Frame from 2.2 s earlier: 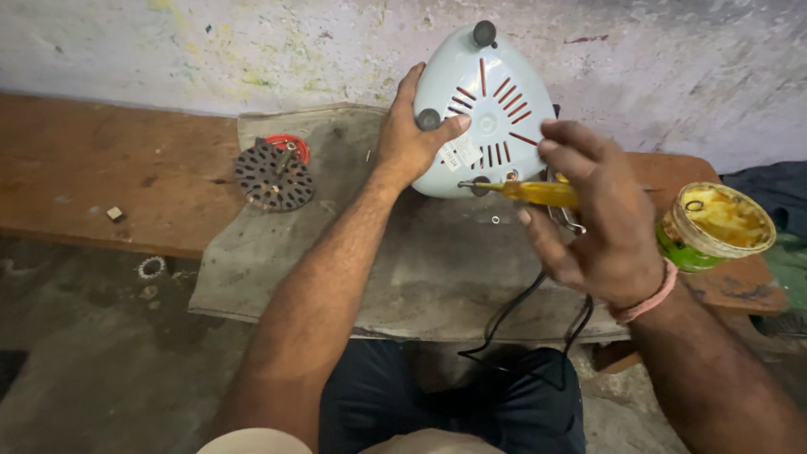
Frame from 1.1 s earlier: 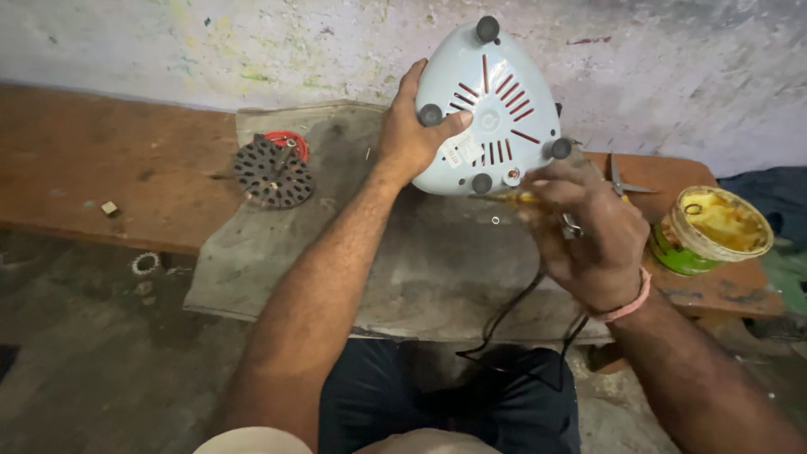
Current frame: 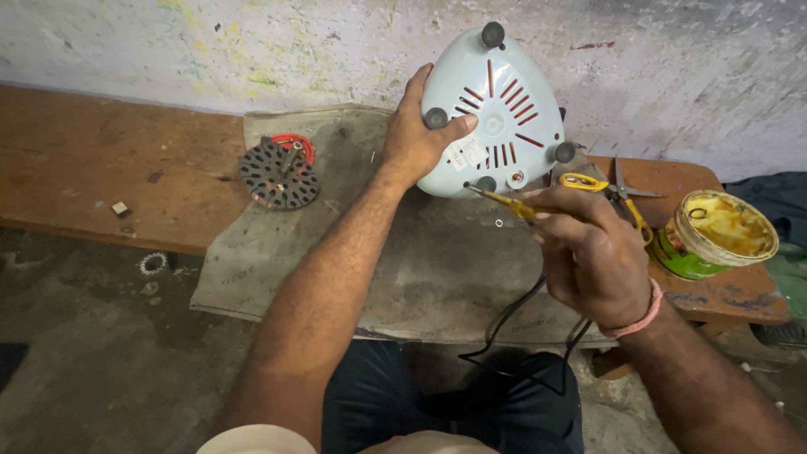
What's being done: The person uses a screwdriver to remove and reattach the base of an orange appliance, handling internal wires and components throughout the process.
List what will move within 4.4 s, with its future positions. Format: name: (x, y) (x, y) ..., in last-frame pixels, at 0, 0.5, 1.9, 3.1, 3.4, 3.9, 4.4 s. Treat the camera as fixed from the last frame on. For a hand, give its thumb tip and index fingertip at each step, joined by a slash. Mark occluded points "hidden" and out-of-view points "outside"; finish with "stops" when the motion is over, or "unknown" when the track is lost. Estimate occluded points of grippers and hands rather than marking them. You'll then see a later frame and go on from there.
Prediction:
appliance with pale gray vented base: (492, 121) (491, 122) (492, 119) (488, 104) stops
yellow-handled screwdriver: (523, 209) (512, 206) (516, 185) (522, 164) (524, 160) (520, 159) (526, 164)
left hand: (473, 123)/(427, 68) (473, 123)/(426, 68) (473, 121)/(425, 65) (469, 106)/(425, 58) stops
right hand: (545, 222)/(547, 219) (524, 230)/(531, 224) (497, 204)/(507, 151) (501, 180)/(510, 120) (495, 181)/(503, 120) (514, 160)/(525, 129) (502, 168)/(519, 116)

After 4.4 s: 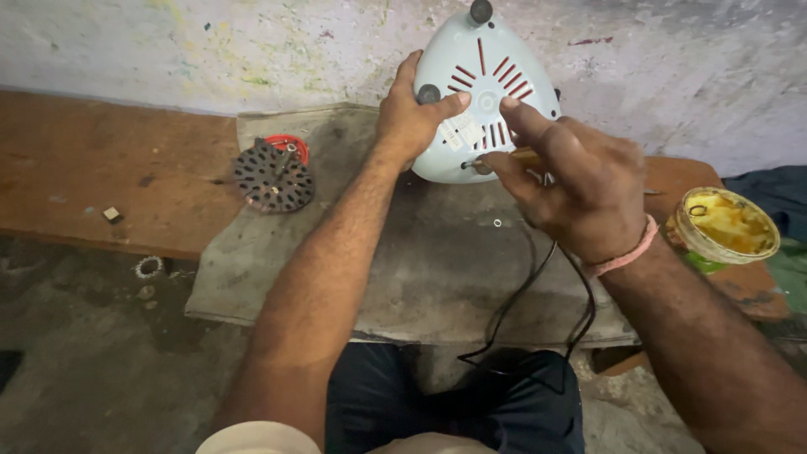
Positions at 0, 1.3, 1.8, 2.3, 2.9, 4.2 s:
appliance with pale gray vented base: (485, 100) (482, 97) (487, 94) (485, 96) (485, 95) (477, 84)
yellow-handled screwdriver: (520, 158) (518, 147) (517, 146) (512, 146) (513, 147) (506, 127)
left hand: (465, 101)/(419, 53) (461, 95)/(418, 52) (464, 94)/(417, 49) (467, 96)/(423, 51) (465, 95)/(419, 53) (456, 78)/(425, 61)
right hand: (496, 163)/(512, 110) (490, 153)/(512, 95) (491, 153)/(510, 102) (485, 150)/(501, 97) (497, 148)/(505, 100) (503, 128)/(517, 110)

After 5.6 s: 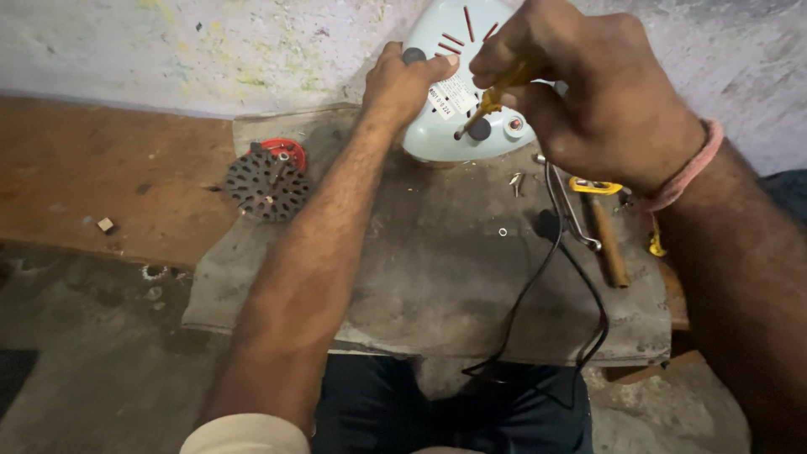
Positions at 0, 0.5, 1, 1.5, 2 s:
appliance with pale gray vented base: (470, 76) (464, 75) (478, 112) (480, 120) (490, 114)
left hand: (450, 63)/(416, 54) (449, 67)/(413, 60) (456, 116)/(415, 82) (384, 111)/(396, 91) (327, 119)/(318, 119)
right hand: (506, 80)/(500, 61) (476, 94)/(505, 48) (566, 87)/(568, 64) (508, 117)/(549, 82) (523, 111)/(563, 78)

